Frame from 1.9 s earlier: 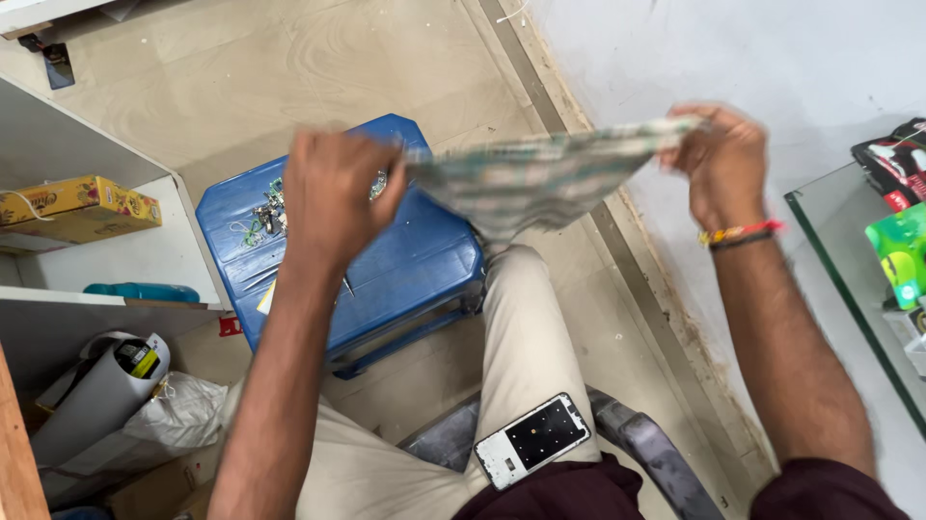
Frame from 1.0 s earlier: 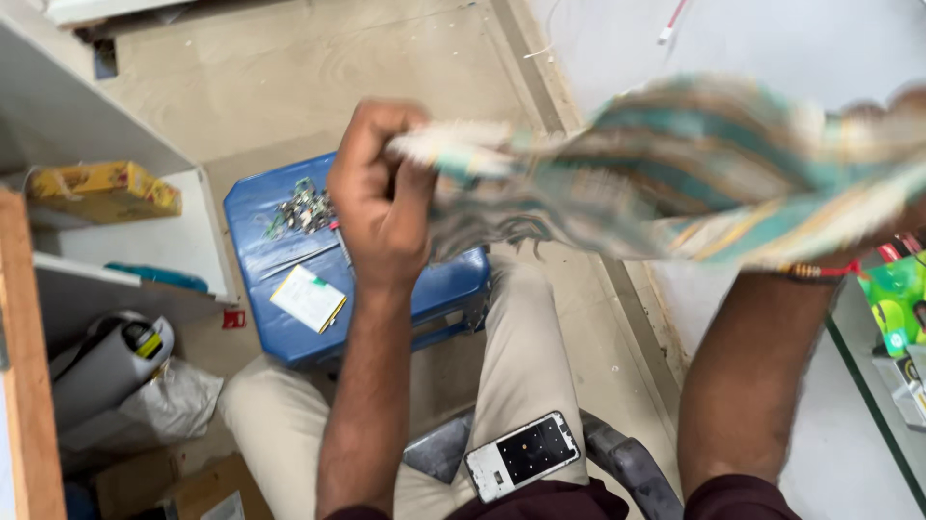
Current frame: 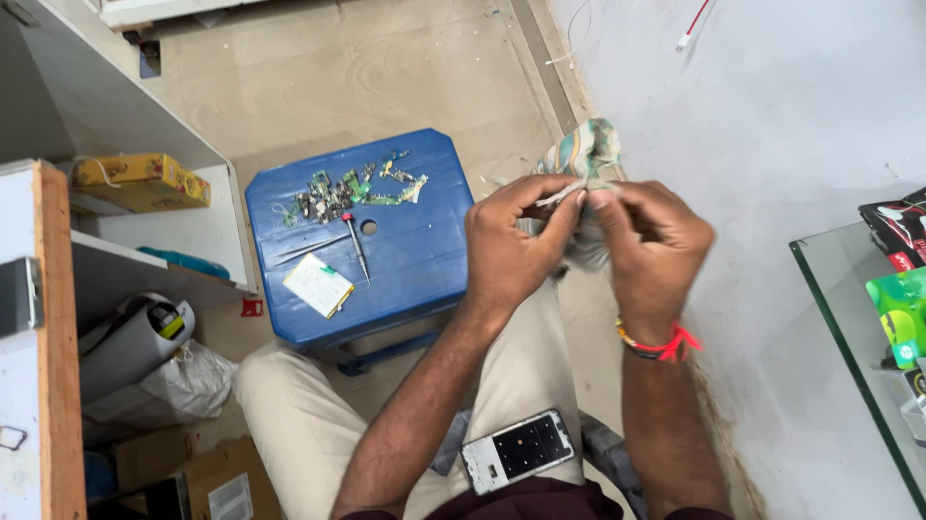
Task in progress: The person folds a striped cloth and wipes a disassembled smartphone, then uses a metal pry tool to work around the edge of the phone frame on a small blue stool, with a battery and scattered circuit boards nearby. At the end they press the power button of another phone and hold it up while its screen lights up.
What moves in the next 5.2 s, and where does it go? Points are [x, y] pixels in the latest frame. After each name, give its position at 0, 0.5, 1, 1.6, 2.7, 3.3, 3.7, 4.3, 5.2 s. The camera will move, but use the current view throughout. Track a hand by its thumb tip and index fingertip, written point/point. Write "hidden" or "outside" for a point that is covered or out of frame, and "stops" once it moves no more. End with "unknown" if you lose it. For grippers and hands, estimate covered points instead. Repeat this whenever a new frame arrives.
striped cloth: [583, 166] [537, 234] [534, 236] [586, 187] [531, 337] [540, 323] [531, 334] [535, 335] [551, 347]
left hand: [576, 191]/[570, 173] [537, 202]/[537, 175] [548, 224]/[553, 205] [523, 205]/[528, 187] [523, 442]/[523, 437] [527, 445]/[525, 433] [509, 406]/[536, 384] [511, 371]/[545, 358] [532, 406]/[543, 390]
right hand: [600, 195]/[607, 191] [557, 225]/[551, 193] [554, 218]/[553, 176] [674, 190]/[678, 188] [534, 304]/[561, 278] [482, 315]/[469, 291] [551, 380]/[537, 367] [560, 372]/[550, 340] [600, 399]/[590, 390]

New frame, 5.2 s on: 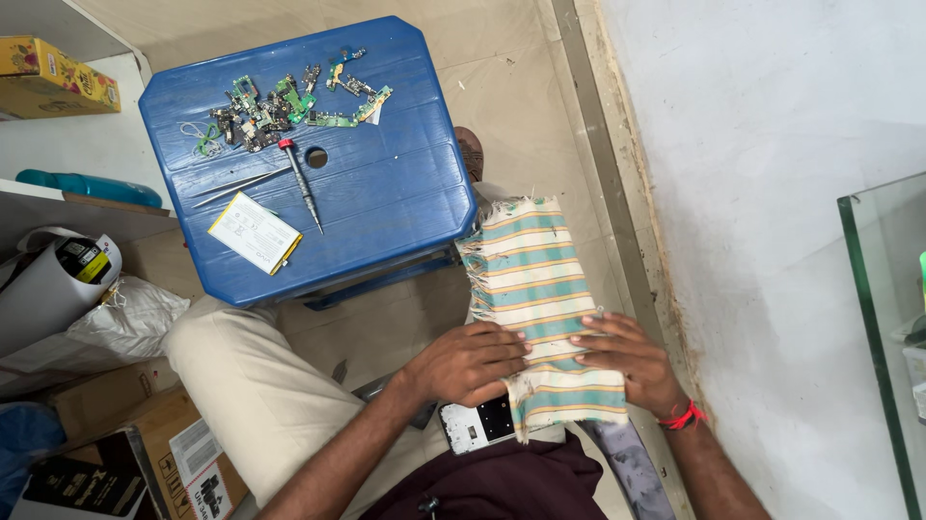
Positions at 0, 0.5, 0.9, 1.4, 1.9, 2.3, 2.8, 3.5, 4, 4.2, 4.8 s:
striped cloth: [538, 311] [523, 257] [517, 258] [519, 290] [521, 268] [523, 269] [520, 288] [438, 246] [361, 186] [365, 180] [341, 173]
left hand: [515, 380]/[528, 360] [493, 258]/[507, 262] [495, 257]/[476, 258] [497, 302]/[470, 286] [548, 297]/[515, 236] [539, 280]/[498, 223] [506, 279]/[498, 259] [413, 242]/[384, 208] [406, 253]/[371, 201] [428, 257]/[389, 189] [466, 382]/[461, 346]
right hand: [589, 367]/[579, 358] [558, 250]/[549, 238] [551, 244]/[561, 233] [562, 302]/[571, 289] [515, 292]/[523, 236] [527, 266]/[552, 213] [561, 275]/[555, 254] [505, 231]/[501, 203] [516, 283]/[516, 266] [521, 407]/[515, 334] [532, 435]/[506, 371]

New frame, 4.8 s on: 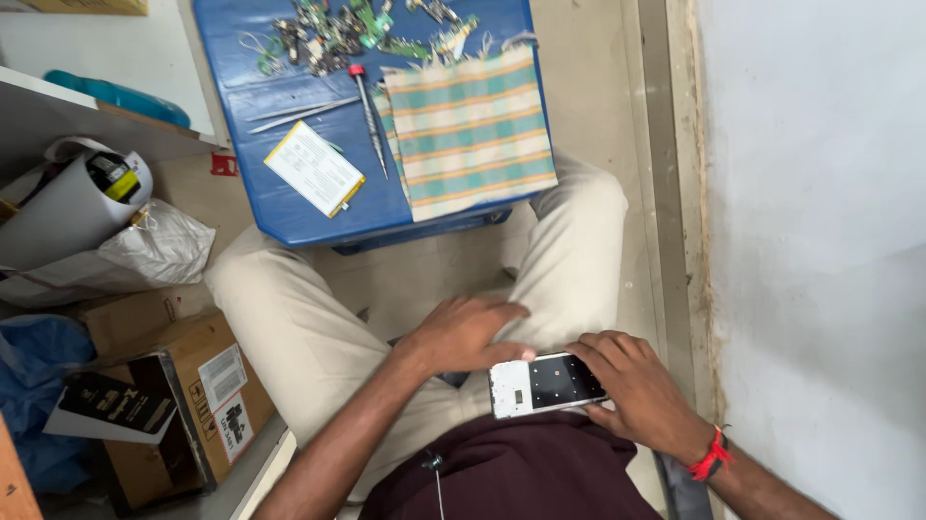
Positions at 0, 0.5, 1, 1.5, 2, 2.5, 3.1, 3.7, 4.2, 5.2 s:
striped cloth: [469, 133] [469, 133] [469, 133] [450, 97] [450, 99] [464, 103] [483, 154] [487, 143] [490, 167] [498, 171]
disassembled smartphone frame: [550, 383] [480, 153] [455, 149] [464, 147] [466, 148] [467, 150] [480, 169] [484, 83] [474, 119] [484, 143]
left hand: [532, 353]/[523, 314] [368, 215]/[347, 175] [405, 210]/[376, 159] [456, 195]/[420, 111] [455, 185]/[420, 114] [446, 179]/[430, 98] [450, 193]/[440, 158] [471, 115]/[438, 65] [452, 112]/[425, 82] [471, 187]/[448, 103]
right hand: [587, 411]/[569, 346] [527, 203]/[509, 111] [540, 126]/[547, 37] [503, 183]/[512, 89] [507, 188]/[506, 93] [517, 176]/[493, 98] [515, 182]/[519, 147] [514, 104]/[504, 57] [491, 81]/[492, 58] [512, 79]/[513, 76]

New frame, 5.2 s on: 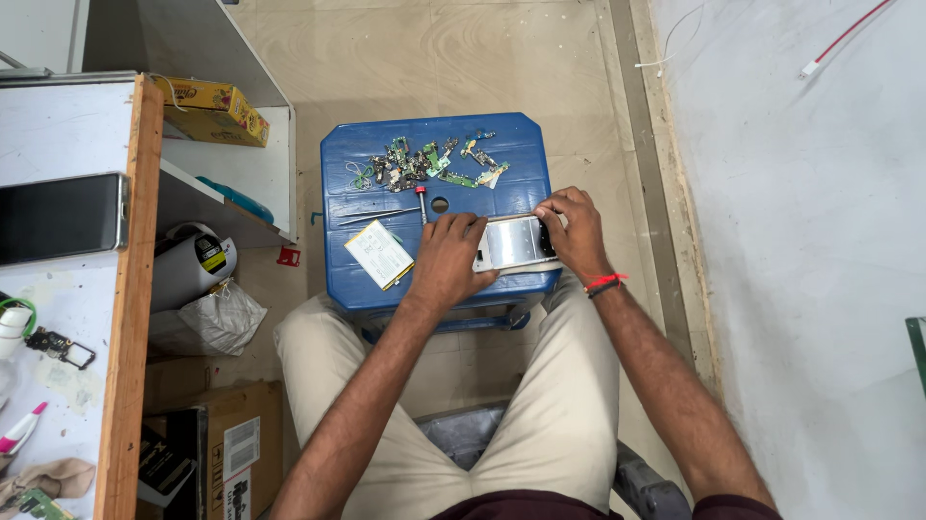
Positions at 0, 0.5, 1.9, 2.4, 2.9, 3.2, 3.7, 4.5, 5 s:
striped cloth: [518, 266] [504, 223] [514, 219] stops
metal tweezers (pry tool): [379, 214] [379, 214] [585, 199] [594, 249] [596, 263] [586, 263] [581, 261] [548, 256] [590, 256]
left hand: [497, 274]/[485, 214] [497, 281]/[483, 218] [471, 298]/[460, 275] [530, 283]/[515, 213] [505, 279]/[479, 215] [502, 278]/[479, 213] [494, 286]/[474, 216] stops
right hand: [531, 200]/[532, 199] [525, 211]/[524, 210] [585, 214]/[591, 207] [596, 237]/[592, 232] [579, 242]/[580, 233] [560, 239]/[568, 228] [557, 238]/[562, 228] [527, 234]/[529, 223] [561, 231]/[565, 225]

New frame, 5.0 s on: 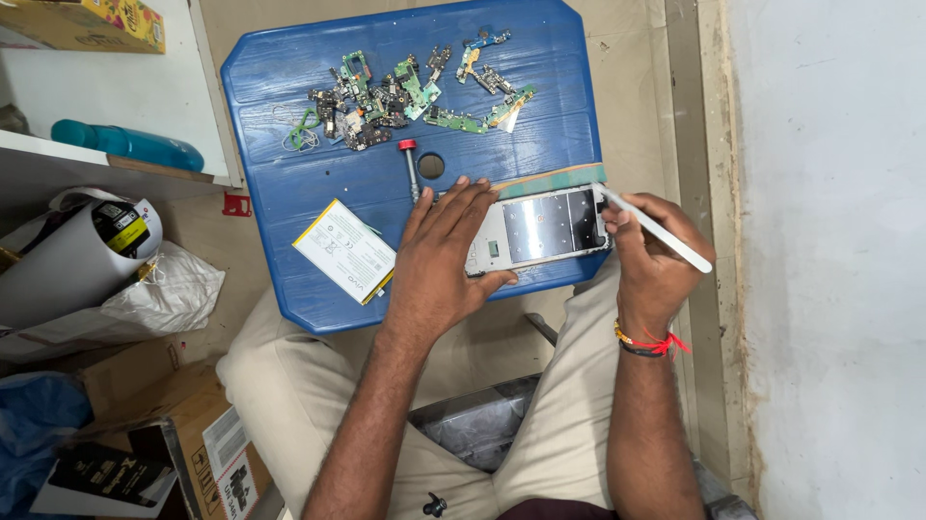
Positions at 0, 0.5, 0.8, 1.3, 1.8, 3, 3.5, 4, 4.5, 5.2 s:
metal tweezers (pry tool): [654, 228] [654, 226] [654, 224] [654, 207] [652, 192] [660, 202] [654, 204] [656, 192] [657, 202] [656, 201]
right hand: [624, 206]/[628, 195] [628, 207]/[630, 191] [627, 203]/[628, 188] [625, 202]/[623, 185] [622, 190]/[615, 178] [625, 204]/[634, 179] [613, 209]/[623, 182] [616, 204]/[609, 180] [625, 202]/[621, 180] [623, 205]/[620, 185]

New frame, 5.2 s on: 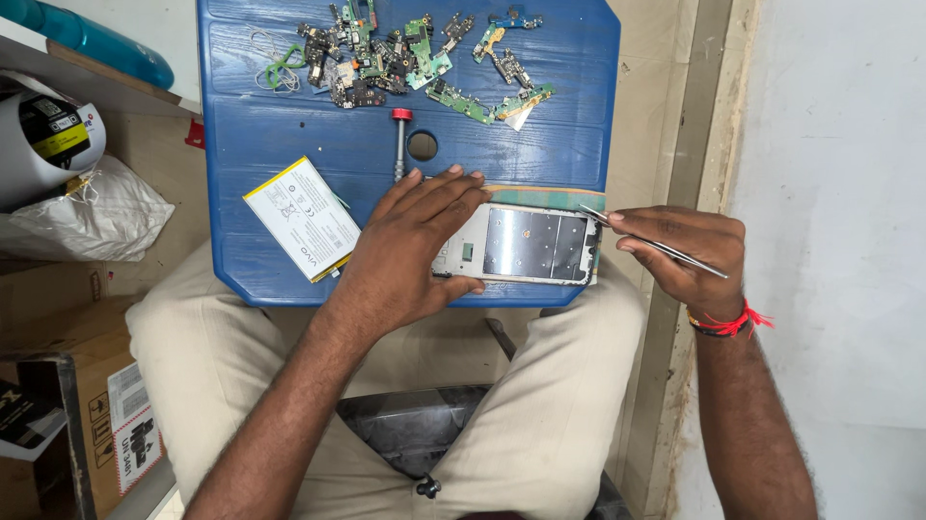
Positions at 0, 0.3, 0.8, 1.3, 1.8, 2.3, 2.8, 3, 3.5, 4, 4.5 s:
disassembled smartphone frame: [518, 243] [519, 243] [518, 242] [518, 243] [517, 243] [515, 241] [514, 243] [507, 243] [501, 248] [498, 251] [492, 246]
metal tweezers (pry tool): [654, 241] [652, 243] [656, 240] [657, 241] [649, 244] [655, 239] [624, 236] [572, 229] [557, 225] [547, 234] [540, 232]
left hand: [482, 295]/[484, 193] [479, 292]/[485, 195] [480, 297]/[486, 196] [479, 296]/[484, 195] [478, 294]/[484, 192] [478, 293]/[486, 193] [480, 295]/[485, 192] [477, 293]/[483, 195] [476, 292]/[480, 193] [478, 293]/[479, 188] [457, 297]/[440, 192]
right hand: [618, 238]/[621, 215] [617, 240]/[620, 217] [617, 244]/[620, 221] [618, 244]/[621, 219] [606, 238]/[603, 217] [610, 231]/[608, 211] [581, 227]/[577, 208] [542, 228]/[534, 209] [524, 228]/[513, 208] [509, 229]/[500, 209] [504, 227]/[495, 207]

